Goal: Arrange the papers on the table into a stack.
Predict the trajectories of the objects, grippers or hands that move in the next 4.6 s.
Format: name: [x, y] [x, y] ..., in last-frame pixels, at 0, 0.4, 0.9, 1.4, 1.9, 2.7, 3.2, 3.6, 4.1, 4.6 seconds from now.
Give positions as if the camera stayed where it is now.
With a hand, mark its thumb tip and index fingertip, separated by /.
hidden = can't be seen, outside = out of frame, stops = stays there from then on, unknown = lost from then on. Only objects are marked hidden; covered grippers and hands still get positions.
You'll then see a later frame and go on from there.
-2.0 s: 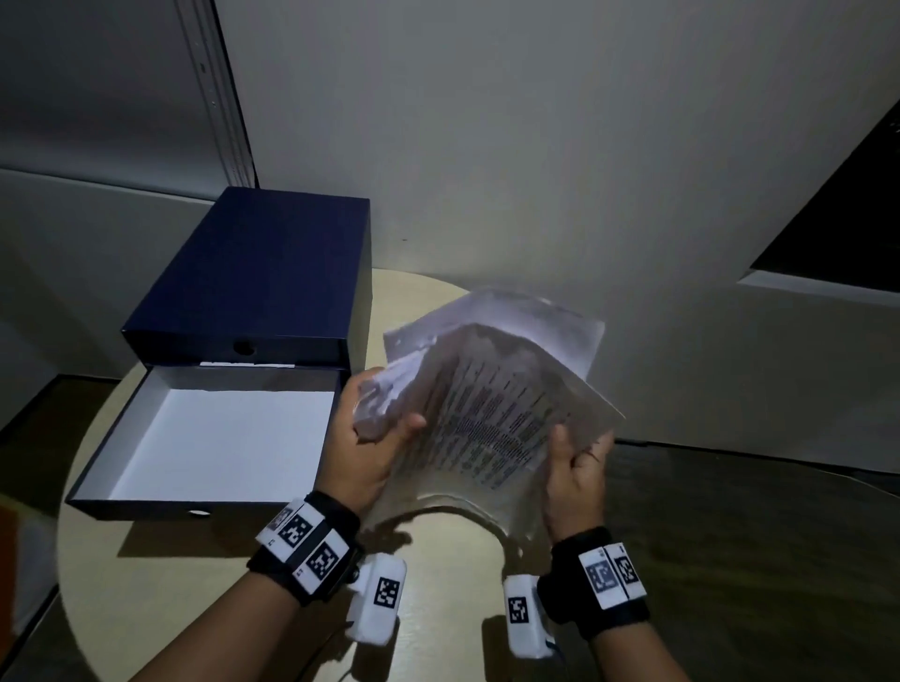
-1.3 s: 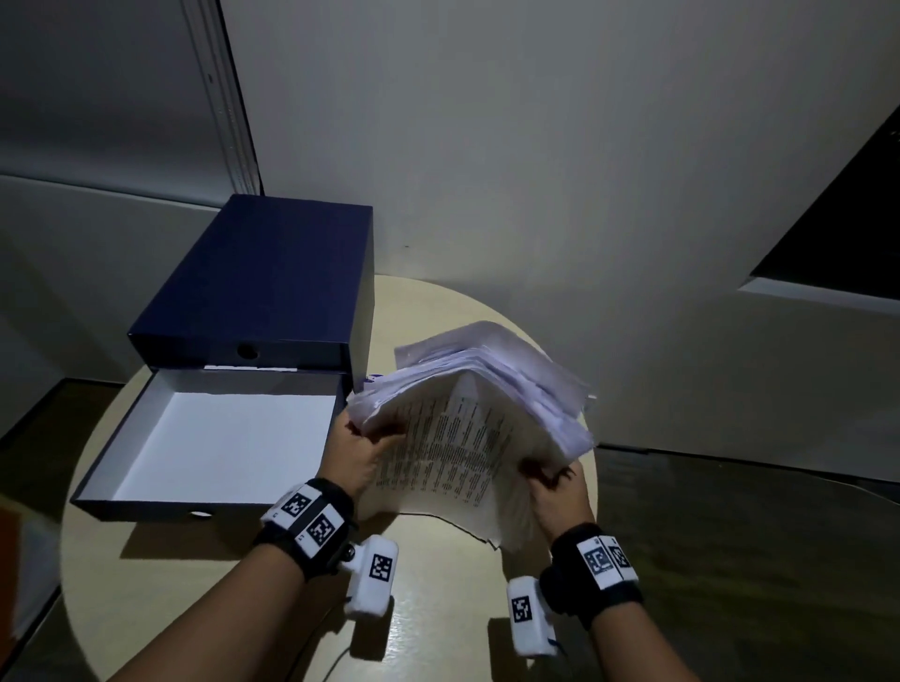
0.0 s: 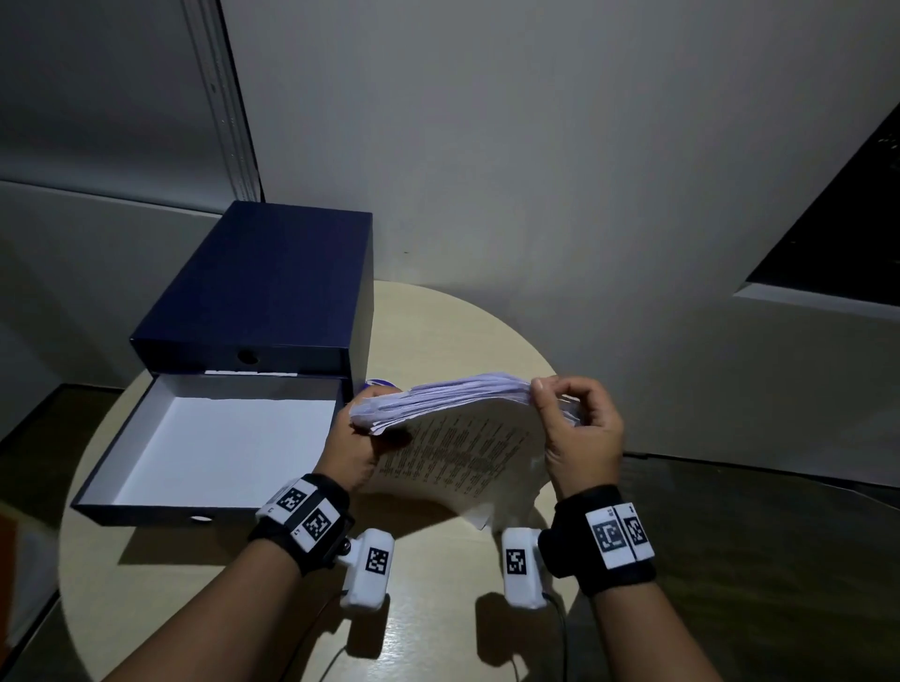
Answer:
stack of printed white papers: [464, 439] [468, 446] [475, 466] [474, 454] [508, 471] [497, 504] [495, 494] [497, 496] [499, 490] [501, 487]
left hand: [413, 434]/[406, 400] [413, 428]/[414, 398] [416, 436]/[407, 400] [419, 423]/[378, 362] [414, 445]/[422, 428] [397, 496]/[398, 457] [405, 445]/[408, 445] [398, 440]/[407, 440] [410, 453]/[399, 440] [410, 506]/[392, 447]
right hand: [536, 386]/[548, 390] [570, 393]/[574, 382] [544, 469]/[548, 458] [550, 461]/[550, 432] [615, 447]/[696, 400] [582, 534]/[603, 500] [602, 477]/[608, 485] [610, 483]/[609, 479] [612, 481]/[618, 484] [583, 531]/[613, 492]

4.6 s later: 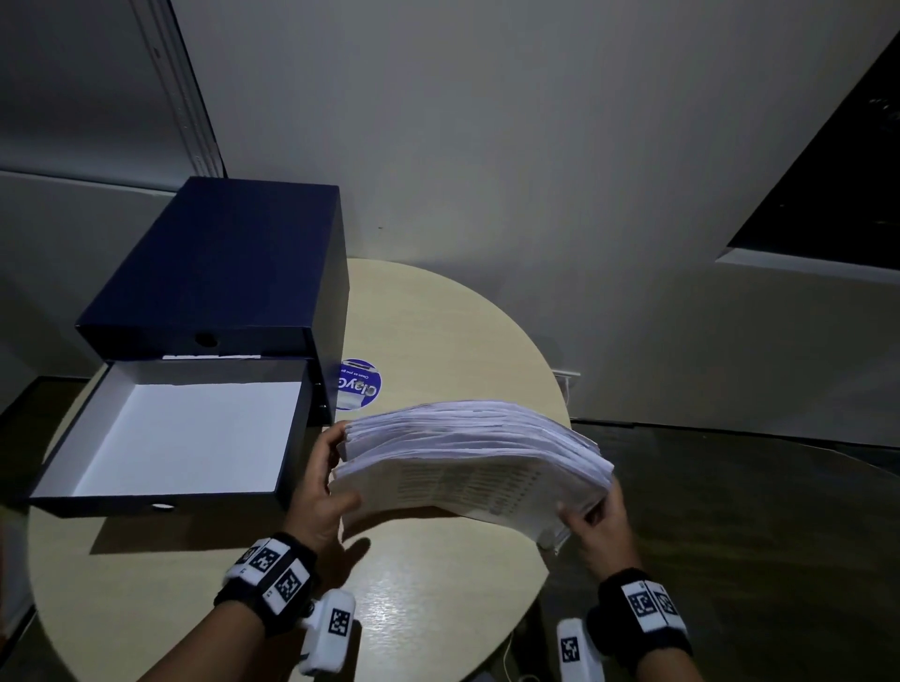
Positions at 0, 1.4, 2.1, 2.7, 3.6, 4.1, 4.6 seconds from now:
stack of printed white papers: [471, 461] [485, 448] [456, 427] [446, 427] [443, 438] [447, 447] [429, 425]
left hand: [378, 484]/[359, 426] [448, 417]/[419, 350] [384, 396]/[382, 351] [383, 408]/[365, 365] [374, 434]/[374, 394] [364, 428]/[367, 390] [375, 433]/[351, 388]
right hand: [555, 501]/[586, 462] [566, 413]/[546, 393] [531, 395]/[577, 354] [500, 432]/[527, 402] [500, 439]/[519, 410] [511, 462]/[528, 425] [483, 442]/[521, 401]

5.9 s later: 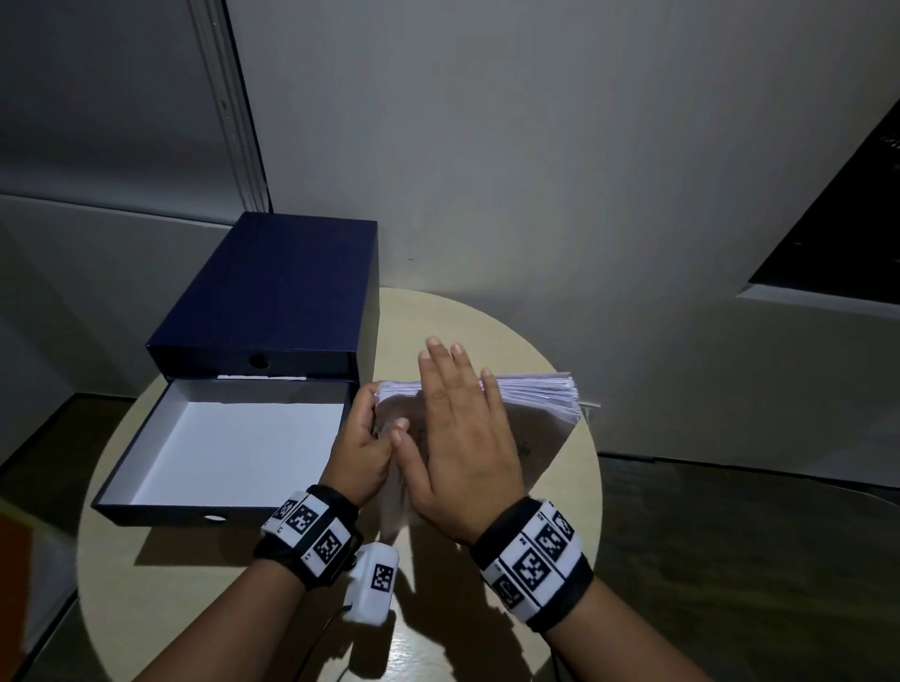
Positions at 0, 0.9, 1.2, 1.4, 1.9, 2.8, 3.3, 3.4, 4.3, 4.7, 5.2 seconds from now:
stack of printed white papers: [478, 429] [467, 443] [485, 467] [500, 479] [511, 467] [500, 502] [498, 495] [499, 495] [492, 486] [489, 483] [487, 480]
left hand: [404, 419]/[404, 390] [411, 417]/[399, 389] [462, 432]/[463, 368] [416, 433]/[441, 413] [404, 441]/[397, 407] [406, 449]/[406, 448] [410, 443]/[411, 444] [408, 440]/[409, 443] [392, 477]/[397, 468] [412, 451]/[403, 448] [406, 446]/[401, 445]
right hand: [397, 432]/[419, 363] [521, 450]/[531, 422] [545, 444]/[516, 408] [528, 427]/[523, 385] [595, 490]/[601, 473] [602, 478]/[609, 482] [586, 466]/[606, 474] [589, 476]/[610, 469] [591, 504]/[591, 484] [571, 461]/[600, 462] [565, 450]/[593, 468]

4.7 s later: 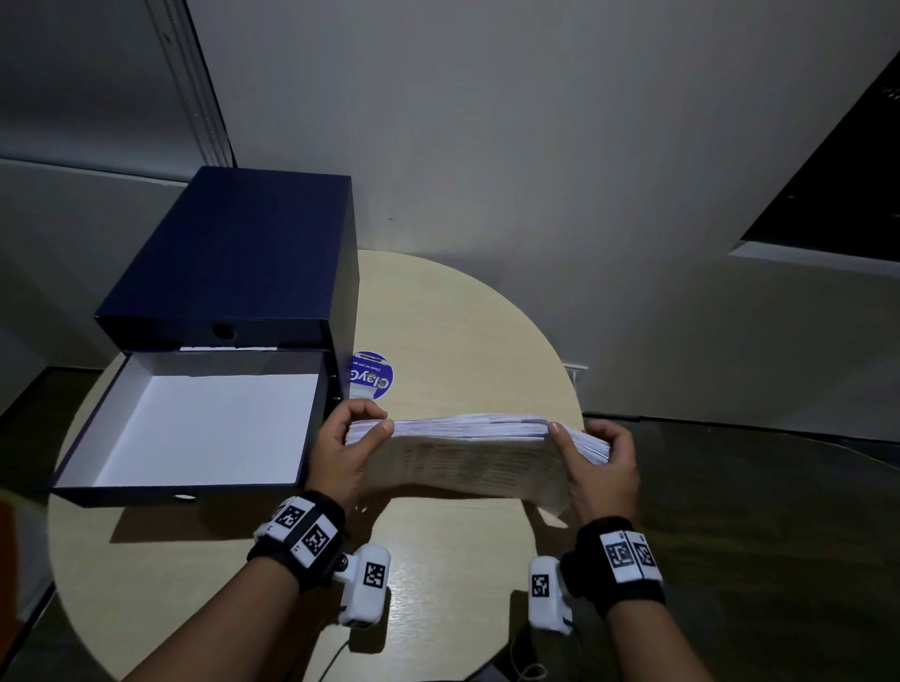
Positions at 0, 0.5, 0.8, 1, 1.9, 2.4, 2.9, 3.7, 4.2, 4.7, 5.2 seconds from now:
stack of printed white papers: [471, 453] [469, 450] [476, 453] [458, 452] [470, 403] [447, 435] [443, 430] [444, 430] [445, 432] [449, 415] [446, 432]
left hand: [390, 422]/[381, 419] [384, 417]/[379, 417] [406, 457]/[384, 406] [380, 449]/[386, 439] [407, 396]/[397, 357] [392, 411]/[380, 376] [371, 353]/[383, 350] [379, 420]/[376, 382] [384, 403]/[383, 378] [378, 425]/[382, 377] [373, 420]/[377, 378]
right hand: [555, 428]/[585, 428] [549, 417]/[578, 434] [565, 412]/[575, 430] [509, 424]/[535, 388] [521, 411]/[538, 385] [499, 442]/[521, 409] [528, 368]/[519, 379] [497, 432]/[516, 401] [503, 426]/[538, 389] [374, 427]/[401, 343] [524, 415]/[548, 355]

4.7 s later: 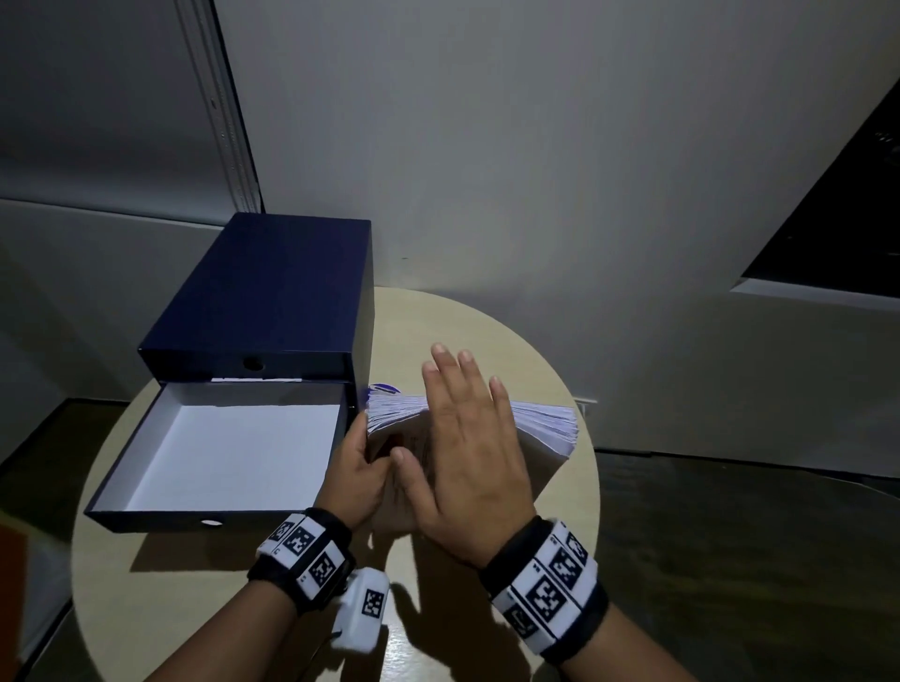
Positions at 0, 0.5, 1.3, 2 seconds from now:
stack of printed white papers: [467, 443] [463, 460] stops
left hand: [398, 453]/[403, 407] [393, 448]/[398, 408] [412, 425]/[395, 400] [399, 476]/[383, 432]
right hand: [399, 452]/[425, 374] [539, 444]/[560, 386] [522, 437]/[544, 419] [526, 452]/[531, 436]

